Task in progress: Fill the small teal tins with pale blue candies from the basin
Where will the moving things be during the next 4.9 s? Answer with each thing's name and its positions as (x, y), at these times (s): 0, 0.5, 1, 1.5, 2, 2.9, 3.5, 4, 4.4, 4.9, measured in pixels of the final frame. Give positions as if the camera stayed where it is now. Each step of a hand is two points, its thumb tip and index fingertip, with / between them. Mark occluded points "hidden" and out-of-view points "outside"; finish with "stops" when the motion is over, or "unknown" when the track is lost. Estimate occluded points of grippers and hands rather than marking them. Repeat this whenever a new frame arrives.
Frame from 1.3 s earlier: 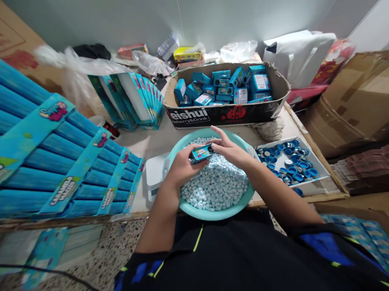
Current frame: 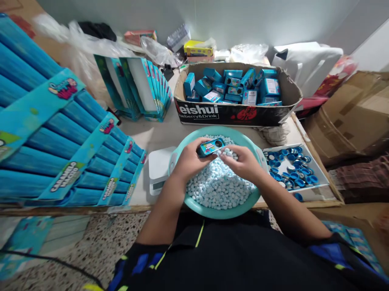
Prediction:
small teal candy tin: (211, 147) (214, 152) (213, 150) (214, 151) (212, 150) (210, 148) (207, 144) (208, 145) (204, 148) (148, 160)
handful of pale blue candies: hidden (228, 137) (227, 143) (225, 144) (223, 145) (225, 142) (232, 143) hidden hidden hidden
left hand: (216, 156)/(213, 142) (220, 160)/(220, 145) (221, 159)/(221, 143) (223, 158)/(220, 144) (221, 156)/(219, 143) (218, 155)/(213, 139) (216, 151)/(209, 136) (215, 155)/(207, 138) (211, 158)/(202, 140) (154, 162)/(144, 154)
right hand: (220, 157)/(222, 161) (223, 126)/(223, 131) (231, 129)/(230, 137) (233, 129)/(229, 138) (232, 134)/(223, 138) (222, 140)/(215, 139) (220, 142)/(215, 142) (226, 139)/(219, 124) (227, 136)/(219, 123) (214, 168)/(211, 157)

